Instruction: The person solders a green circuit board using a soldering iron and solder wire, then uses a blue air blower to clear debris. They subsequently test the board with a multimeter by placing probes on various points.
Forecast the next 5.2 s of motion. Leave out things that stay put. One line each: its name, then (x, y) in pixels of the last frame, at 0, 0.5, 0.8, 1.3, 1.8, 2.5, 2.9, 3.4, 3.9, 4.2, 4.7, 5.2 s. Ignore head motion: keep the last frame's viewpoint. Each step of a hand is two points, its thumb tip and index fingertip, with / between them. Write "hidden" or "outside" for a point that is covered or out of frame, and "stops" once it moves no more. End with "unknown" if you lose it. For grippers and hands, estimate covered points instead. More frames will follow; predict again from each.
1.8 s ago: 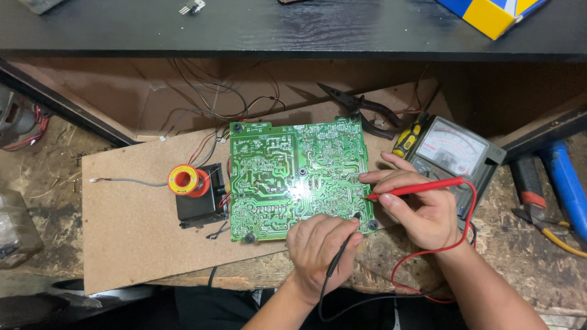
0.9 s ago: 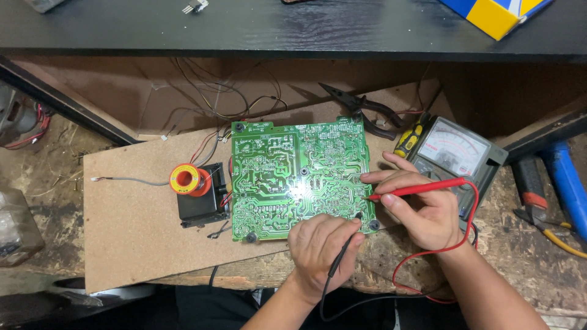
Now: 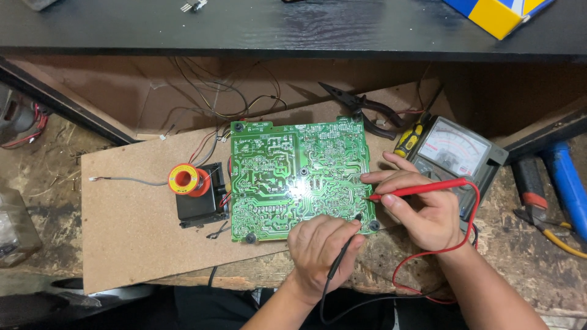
red multimeter probe: (418, 189) (415, 196) (415, 197) (413, 199) (412, 200) (415, 199) (415, 201) (420, 195) stops
right hand: (385, 197)/(379, 194) (381, 204)/(374, 200) (378, 201)/(372, 201) (378, 206)/(373, 204) (376, 206)/(370, 203) (382, 205)/(375, 202) (380, 206)/(374, 205) (384, 199)/(378, 196) stops

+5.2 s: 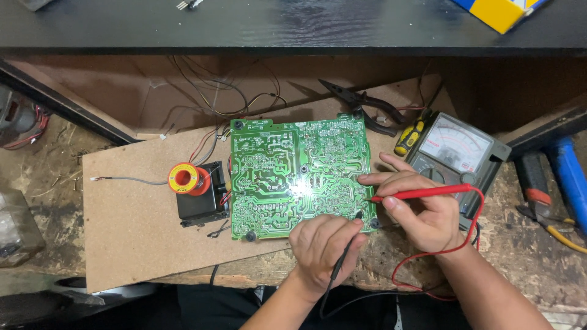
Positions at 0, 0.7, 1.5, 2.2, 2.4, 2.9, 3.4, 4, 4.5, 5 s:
black multimeter probe: (347, 247) (339, 212) (339, 216) stops
left hand: (361, 236)/(359, 226) (361, 208)/(354, 199) (363, 210)/(354, 202) (362, 210)/(355, 202) (363, 210)/(354, 202) (356, 212)/(353, 208) stops

